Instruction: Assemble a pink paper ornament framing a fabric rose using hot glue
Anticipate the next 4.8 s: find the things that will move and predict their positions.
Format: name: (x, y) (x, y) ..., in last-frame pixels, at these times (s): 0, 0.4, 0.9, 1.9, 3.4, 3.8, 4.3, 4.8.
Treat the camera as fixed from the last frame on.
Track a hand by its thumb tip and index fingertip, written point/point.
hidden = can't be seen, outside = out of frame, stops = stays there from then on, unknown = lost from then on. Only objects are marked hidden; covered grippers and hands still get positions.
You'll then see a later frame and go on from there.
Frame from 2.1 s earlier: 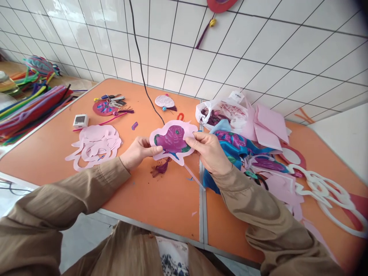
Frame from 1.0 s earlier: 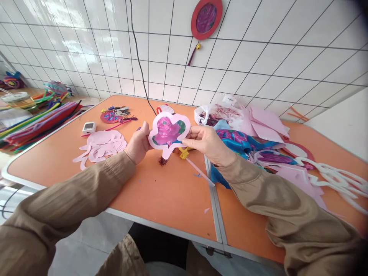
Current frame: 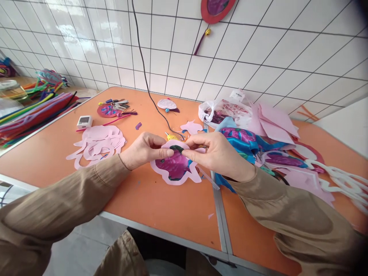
pink paper ornament with fabric rose: (175, 163) (175, 164) (172, 160) (168, 147) (173, 147) (173, 146) (173, 152) (173, 157)
left hand: (180, 155)/(171, 159) (181, 156)/(172, 158) (179, 150)/(169, 156) (167, 137)/(167, 143) (163, 136)/(164, 143) (167, 135)/(166, 142) (171, 149)/(173, 131) (171, 151)/(165, 155)
right hand: (181, 151)/(187, 157) (183, 144)/(178, 147) (183, 149)/(175, 149) (183, 181)/(172, 155) (189, 151)/(177, 145) (191, 143)/(181, 146) (189, 146)/(176, 144) (187, 150)/(176, 146)

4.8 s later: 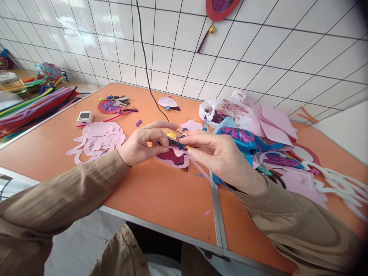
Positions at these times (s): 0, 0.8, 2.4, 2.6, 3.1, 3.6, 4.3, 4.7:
pink paper ornament with fabric rose: (173, 155) (173, 156) (168, 155) stops
yellow hot glue gun: (177, 140) (182, 143) (217, 162) (210, 166) (204, 168) (200, 169) (204, 170) (216, 170)
left hand: (171, 149)/(165, 152) (171, 150)/(167, 154) (163, 145)/(171, 133) (164, 146)/(175, 124) (164, 146)/(177, 124) stops
right hand: (187, 148)/(176, 143) (203, 145)/(185, 139) (206, 154)/(223, 163) (202, 156)/(219, 167) (205, 150)/(221, 168) (206, 149)/(219, 170) (212, 149)/(224, 172) (214, 153)/(231, 170)

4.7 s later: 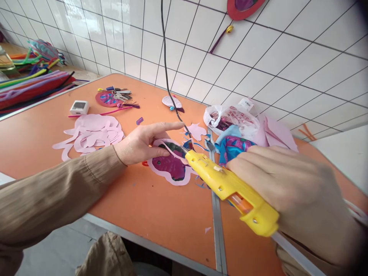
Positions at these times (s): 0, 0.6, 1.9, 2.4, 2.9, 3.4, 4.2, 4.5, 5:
pink paper ornament with fabric rose: (171, 164) (175, 162) (175, 162) (177, 169) (176, 169) (177, 169) (175, 172) stops
yellow hot glue gun: (229, 189) (249, 192) (251, 149) (193, 156) (183, 150) stops
left hand: (170, 153)/(185, 126) (169, 153)/(184, 128) (167, 153)/(154, 144) (173, 159)/(156, 145) (172, 157)/(157, 146) (171, 158)/(170, 145) (171, 160)/(183, 142) (172, 161)/(183, 141) (173, 162)/(184, 144)
right hand: (228, 168)/(245, 190) (249, 168)/(263, 187) (244, 143)/(241, 143) (196, 156)/(184, 139) (200, 153)/(188, 145) (189, 156)/(192, 167) (179, 158)/(181, 155) (180, 159)/(191, 166) (181, 159)/(193, 168)

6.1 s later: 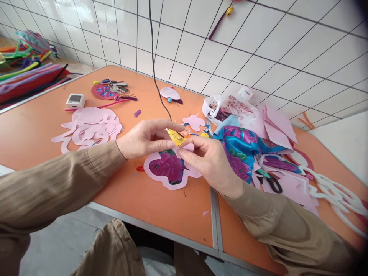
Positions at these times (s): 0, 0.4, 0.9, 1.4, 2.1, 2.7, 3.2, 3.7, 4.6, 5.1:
pink paper ornament with fabric rose: (169, 167) (168, 170) (165, 169) (165, 166) (163, 167) (169, 158) (170, 161) (170, 157) (170, 154) (172, 144)
left hand: (181, 148)/(184, 133) (177, 150)/(185, 134) (176, 147)/(185, 129) (175, 126)/(183, 127) (176, 130)/(183, 131) (178, 125)/(160, 147) (179, 131)/(158, 151) (176, 151)/(167, 153) (180, 143)/(164, 150) (176, 126)/(163, 140)
right hand: (177, 150)/(186, 158) (177, 149)/(183, 158) (182, 141)/(183, 155) (180, 146)/(183, 158) (174, 153)/(182, 160) (184, 142)/(191, 156) (177, 148)/(187, 155) (183, 142)/(184, 152) (181, 141)/(194, 153) (187, 138)/(189, 145)

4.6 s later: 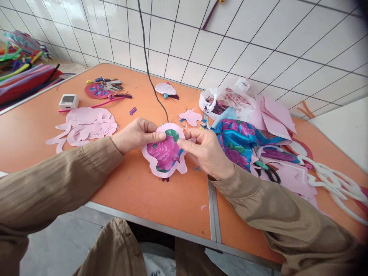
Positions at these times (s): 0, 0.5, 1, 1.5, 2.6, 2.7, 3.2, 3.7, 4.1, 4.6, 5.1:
pink paper ornament with fabric rose: (164, 150) (166, 140) (172, 143) (169, 147) (164, 140) (164, 140) (164, 140) (170, 140) (169, 148) (166, 151) (164, 155)
left hand: (174, 138)/(160, 147) (169, 122)/(158, 136) (171, 138)/(169, 124) (175, 146)/(171, 147) (174, 139)/(161, 139) (175, 139)/(160, 139) (173, 142)/(163, 136) (171, 132)/(161, 134) (173, 143)/(162, 140) (175, 147)/(167, 148) (177, 158)/(173, 155)
right hand: (174, 137)/(189, 149) (180, 134)/(183, 141) (184, 140)/(187, 149) (179, 146)/(172, 137) (182, 145)/(171, 134) (182, 145)/(170, 134) (181, 147)/(169, 138) (188, 140)/(181, 130) (183, 140)/(182, 142) (177, 144)/(180, 149) (175, 149)/(178, 159)

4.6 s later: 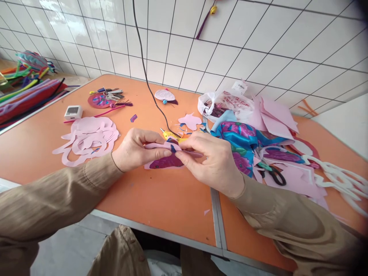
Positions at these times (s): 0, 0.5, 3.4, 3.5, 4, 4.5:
yellow hot glue gun: (175, 139) (175, 139) hidden (216, 176) stops
left hand: (175, 153)/(167, 153) (177, 163)/(173, 161) (172, 146)/(170, 147) (172, 147)/(170, 148) (172, 147)/(165, 150) (171, 147)/(164, 149)
right hand: (176, 149)/(180, 154) (175, 155)/(178, 164) unknown

